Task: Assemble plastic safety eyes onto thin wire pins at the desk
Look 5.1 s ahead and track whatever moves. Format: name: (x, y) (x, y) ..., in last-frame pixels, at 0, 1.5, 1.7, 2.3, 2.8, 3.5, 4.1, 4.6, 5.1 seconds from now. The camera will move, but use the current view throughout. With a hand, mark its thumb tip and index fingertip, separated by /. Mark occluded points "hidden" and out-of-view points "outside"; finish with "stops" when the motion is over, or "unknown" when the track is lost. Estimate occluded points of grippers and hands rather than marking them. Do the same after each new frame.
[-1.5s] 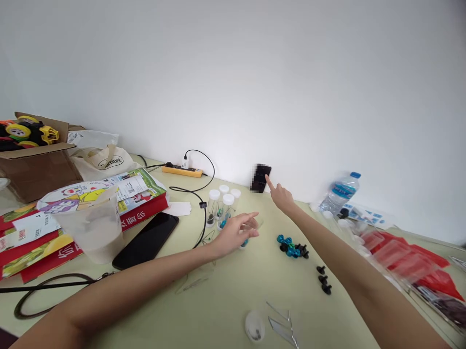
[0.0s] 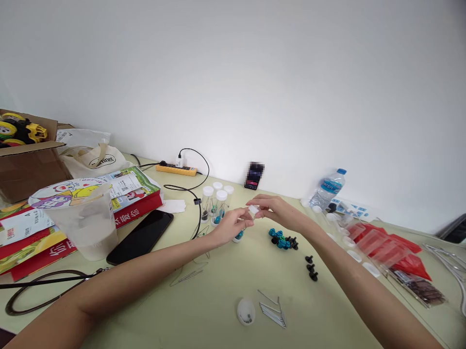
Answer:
clear tube with blue parts: (242, 226) (229, 207) (227, 204) (225, 198) stops
bunch of capped clear tubes: (217, 204) (219, 203) (217, 201) (213, 197) stops
white tube cap: (253, 209) (232, 196) (231, 192) (229, 185) stops
left hand: (253, 222)/(254, 223) (218, 207)/(224, 181) (223, 202)/(226, 184) (213, 199)/(217, 176) (210, 205)/(215, 189) (194, 173)/(212, 175) (197, 171)/(211, 177) (199, 166)/(203, 163) (213, 231)/(211, 230)
right hand: (256, 213)/(246, 208) (216, 222)/(230, 198) (213, 214)/(222, 194) (214, 206)/(223, 190) (214, 206)/(222, 190) (212, 207)/(228, 184) (212, 207)/(227, 185) (216, 216)/(230, 195) (264, 254)/(258, 256)

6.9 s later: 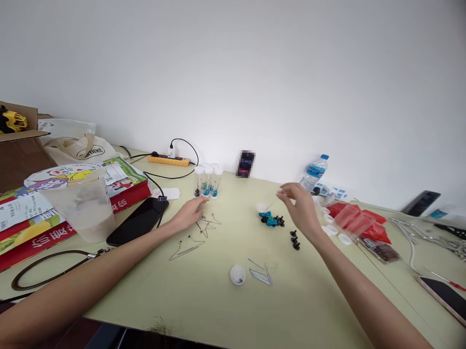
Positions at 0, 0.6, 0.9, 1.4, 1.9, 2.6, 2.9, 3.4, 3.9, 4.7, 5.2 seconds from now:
empty clear tube with white base: (272, 200) (251, 210) (251, 211) (245, 212) stops
white tube cap: hidden hidden hidden hidden hidden hidden hidden hidden (294, 213) (231, 220) (231, 220)
black plastic safety eye: hidden hidden hidden hidden (263, 220) (247, 245) stops
bent wire with bead: hidden hidden hidden hidden hidden hidden hidden hidden hidden (213, 222) (225, 237)
left hand: (203, 209)/(208, 201) (196, 206)/(197, 209) (198, 208)/(194, 210) (191, 207)/(192, 209) (182, 204)/(187, 204) (189, 204)/(196, 202) (192, 205)/(201, 203) (194, 207)/(203, 207) (192, 210)/(204, 210) (214, 214)/(215, 219) (225, 235)/(224, 242)
right hand: (281, 194)/(280, 195) (265, 204)/(260, 210) (263, 207)/(253, 203) (274, 212)/(269, 214) (266, 221)/(264, 224) (259, 228)/(269, 236) unknown

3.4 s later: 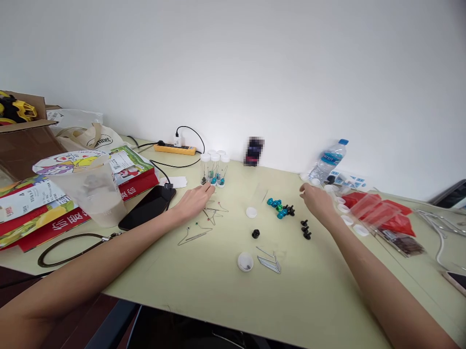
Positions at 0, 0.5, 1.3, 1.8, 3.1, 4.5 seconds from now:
white tube cap: hidden (306, 202) (239, 208) stops
bent wire with bead: hidden hidden (220, 209) (233, 225) (247, 228) (259, 228)
left hand: (201, 195)/(211, 195) (199, 198)/(212, 198) (221, 202)/(222, 207) (232, 223)/(232, 229) (248, 235)/(250, 228) (250, 239)/(257, 234)
right hand: (304, 194)/(303, 192) (305, 202)/(307, 201) (257, 213)/(254, 202) (272, 222)/(271, 228) (254, 236)/(248, 232) (261, 222)/(260, 228)

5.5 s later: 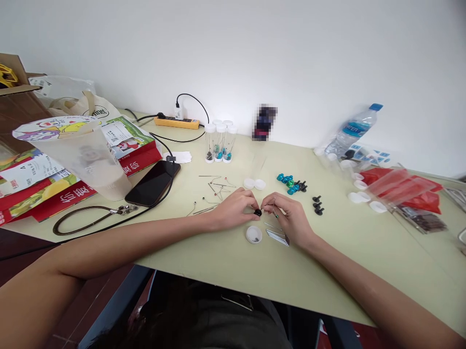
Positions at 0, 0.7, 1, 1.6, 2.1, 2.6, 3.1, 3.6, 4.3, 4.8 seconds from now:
black plastic safety eye: (258, 212) (250, 207) (248, 202) stops
bent wire with bead: (266, 211) (262, 196) (257, 191) stops
small round white dish: (254, 235) (254, 235) (254, 235) (251, 227) (249, 226) (249, 230) (249, 232) stops
thin straight metal pin: (274, 226) (274, 226) (274, 226) (269, 226) (264, 226) (254, 234) (252, 236) (251, 235) (254, 227) (264, 216)
left hand: (261, 217)/(261, 214) (252, 211)/(251, 207) (243, 202)/(250, 193) (251, 235)/(257, 228) (247, 237)/(257, 226) (248, 244)/(256, 229) (250, 246)/(255, 231) (248, 246)/(255, 232) (249, 244)/(257, 233) (247, 200)/(249, 195)
right hand: (271, 205)/(264, 212) (276, 210)/(274, 216) (280, 222)/(280, 229) (277, 216)/(273, 219) (273, 226)/(263, 227) (270, 232)/(260, 235) (265, 238)/(256, 235) (265, 237)/(255, 234) (263, 223)/(263, 231) (273, 217)/(274, 220)

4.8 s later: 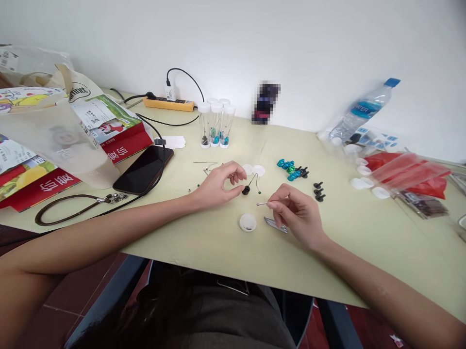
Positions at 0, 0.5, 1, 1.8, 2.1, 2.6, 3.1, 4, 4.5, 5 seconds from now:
thin straight metal pin: (263, 204) (259, 206) (261, 202) (261, 195) (260, 197) (260, 199) (258, 201) (259, 193) stops
left hand: (245, 186)/(247, 181) (250, 194)/(249, 192) (253, 196)/(257, 195) (255, 202)/(250, 195) (254, 202)/(249, 194) (254, 203)/(248, 195) (254, 202)/(247, 196) (255, 193)/(255, 195) stops
right hand: (272, 204)/(273, 207) (269, 206)/(269, 209) (272, 203)/(272, 207) (274, 201)/(272, 201) (274, 203)/(270, 204) (275, 206)/(270, 207) (273, 209)/(269, 211) (265, 203)/(261, 196) stops

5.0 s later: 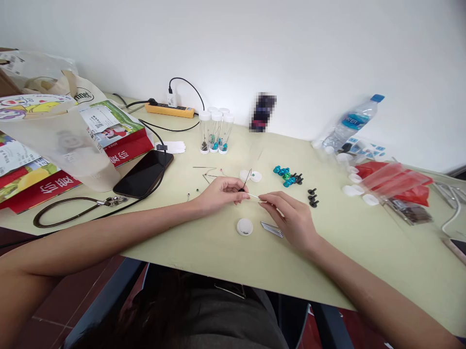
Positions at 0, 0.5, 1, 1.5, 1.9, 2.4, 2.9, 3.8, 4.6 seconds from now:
black plastic safety eye: (241, 191) (244, 195) (244, 195) (240, 199) (243, 195) (245, 200) (246, 202) (246, 205) (244, 200)
bent wire with bead: (248, 175) (241, 178) (245, 177) (239, 176) (244, 178) (248, 177) (250, 180) (246, 183) (243, 180)
right hand: (267, 206)/(259, 201) (276, 203)/(262, 201) (268, 205)/(261, 202) (267, 206)/(258, 197) (271, 206)/(261, 201) (273, 200)/(261, 198) (276, 203)/(261, 199) (271, 210)/(258, 204) (265, 204)/(260, 200)

